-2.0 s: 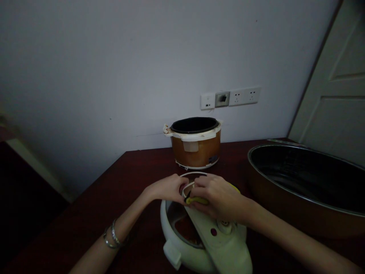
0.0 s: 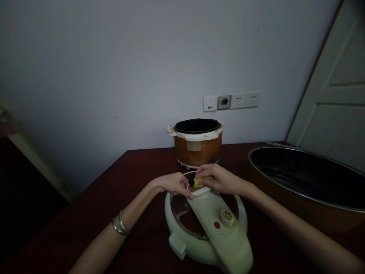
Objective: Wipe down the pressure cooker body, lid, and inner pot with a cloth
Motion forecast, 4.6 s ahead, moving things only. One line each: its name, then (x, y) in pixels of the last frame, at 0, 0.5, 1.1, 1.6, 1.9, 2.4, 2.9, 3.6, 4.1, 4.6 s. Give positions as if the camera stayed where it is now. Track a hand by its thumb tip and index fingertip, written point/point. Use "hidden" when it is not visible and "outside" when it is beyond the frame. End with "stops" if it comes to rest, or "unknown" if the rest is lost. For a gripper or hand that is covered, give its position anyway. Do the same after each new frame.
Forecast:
yellow and black cloth: (200, 182) (220, 181) (225, 182) (218, 173) (234, 192) (219, 205) (222, 203) (219, 202) (205, 211) (212, 215)
left hand: (195, 201)/(185, 193) (196, 199)/(187, 195) (197, 200)/(187, 195) (186, 192)/(182, 190) (190, 179)/(185, 183) (205, 191)/(202, 186) stops
right hand: (198, 183)/(194, 185) (211, 175)/(207, 175) (220, 180)/(216, 181) (193, 186)/(192, 186) (201, 203)/(196, 198) (217, 208)/(210, 206) (222, 206)/(214, 202) (219, 206)/(211, 206) (207, 210)/(205, 216) (212, 216)/(206, 216)

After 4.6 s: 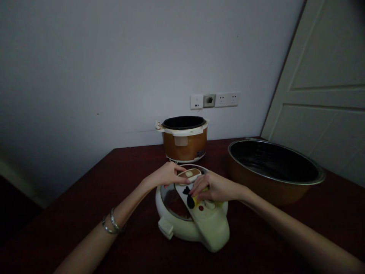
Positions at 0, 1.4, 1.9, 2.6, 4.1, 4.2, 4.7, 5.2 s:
yellow and black cloth: (196, 200) (231, 229) (226, 226) (221, 191) (224, 190) (224, 189) (235, 204) (227, 199)
right hand: (196, 200)/(190, 202) (228, 239)/(216, 235) (202, 259)/(196, 255) (219, 192)/(211, 189) (205, 181)/(203, 183) (204, 179)/(201, 181) (213, 196)/(211, 200) (206, 185)/(207, 192)

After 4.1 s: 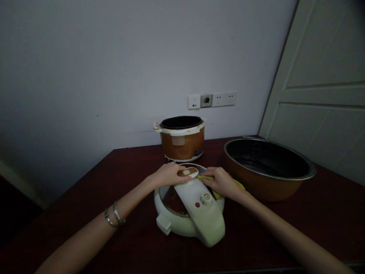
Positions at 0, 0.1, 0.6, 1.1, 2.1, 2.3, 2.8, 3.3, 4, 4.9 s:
white and steel pressure cooker lid: (189, 201) (189, 201) (189, 201) (189, 201) (190, 201) (190, 201) (188, 204) (181, 202) (186, 199) (188, 195)
yellow and black cloth: (220, 187) (219, 186) (229, 200) (222, 195) (243, 218) (242, 218) (241, 218) (238, 210) (222, 198) (206, 180)
left hand: (192, 178)/(185, 177) (192, 178)/(186, 177) (192, 178)/(184, 178) (192, 178)/(183, 178) (179, 193)/(202, 168) (176, 189)/(204, 174) (178, 192)/(198, 183) (182, 193)/(185, 175) (194, 186)/(183, 178) (167, 161)/(168, 163)
right hand: (201, 179)/(199, 181) (200, 177)/(198, 179) (209, 192)/(207, 197) (202, 182)/(203, 189) (224, 205)/(220, 210) (224, 206)/(219, 210) (223, 205)/(219, 210) (223, 196)/(218, 197) (212, 187)/(206, 188) (205, 189)/(199, 178)

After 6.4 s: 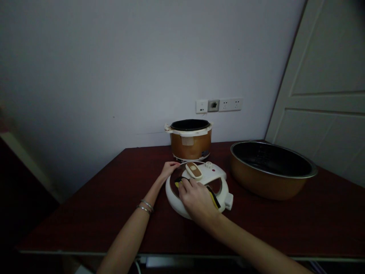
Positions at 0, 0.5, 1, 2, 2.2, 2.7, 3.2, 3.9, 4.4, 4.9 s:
white and steel pressure cooker lid: (197, 191) (199, 192) (198, 191) (205, 197) (205, 197) (204, 195) stops
yellow and black cloth: (205, 193) (204, 191) (231, 204) (247, 206) (247, 200) (239, 189) (232, 184) (218, 180) (213, 185) (206, 187)
left hand: (181, 165)/(181, 165) (180, 166)/(181, 165) (187, 172)/(197, 158) (202, 179)/(203, 174) (204, 179)/(204, 173) (208, 178)/(201, 172) (213, 179)/(203, 172) (195, 156)/(194, 162) (192, 159)/(195, 161) (192, 159)/(195, 161)
right hand: (184, 190)/(182, 188) (185, 185)/(184, 187) (226, 195)/(220, 193) (244, 202)/(238, 189) (244, 197)/(239, 184) (238, 185)/(233, 175) (231, 182)/(228, 175) (223, 185)/(219, 183) (217, 190)/(214, 191) (209, 194)/(206, 197)

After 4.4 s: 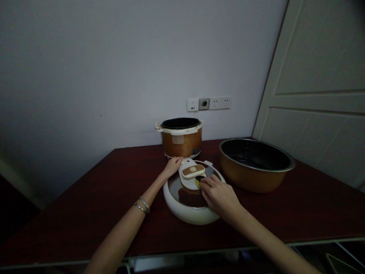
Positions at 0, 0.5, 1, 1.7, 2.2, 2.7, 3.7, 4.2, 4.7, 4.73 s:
yellow and black cloth: (201, 182) (194, 184) (199, 190) (197, 203) (173, 179) (177, 182) (174, 183) (178, 199) (190, 198) (192, 198)
left hand: (182, 158)/(185, 160) (182, 158)/(185, 160) (173, 154)/(175, 155) (197, 223)/(193, 193) (171, 188)/(177, 177) (176, 189)/(180, 181) (176, 191)/(175, 181) (170, 206)/(176, 198) (178, 208)/(190, 198) (181, 208)/(192, 197)
right hand: (205, 187)/(202, 188) (197, 191)/(195, 194) (197, 188)/(190, 179) (199, 176)/(194, 176) (199, 175)/(193, 166) (199, 175)/(193, 167) (198, 175)/(192, 167) (197, 175)/(192, 167) (200, 187)/(194, 179) (200, 190)/(193, 182)

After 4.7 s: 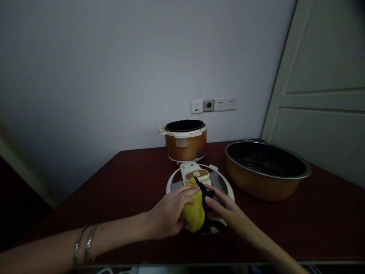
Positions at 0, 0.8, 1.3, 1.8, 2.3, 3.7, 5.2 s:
yellow and black cloth: (197, 206) (199, 158) (206, 165) (222, 182) (218, 210) (194, 209) (173, 178)
left hand: (185, 216)/(197, 206) (206, 179)/(205, 170) (207, 178)/(205, 171) (206, 178)/(205, 171) (206, 178)/(205, 171) (199, 167)/(199, 160) (171, 173)/(175, 170)
right hand: (205, 198)/(198, 188) (202, 159)/(197, 158) (208, 168)/(200, 163) (230, 194)/(221, 182) (234, 237)/(214, 213) (210, 232)/(192, 218) (194, 183)/(190, 173)

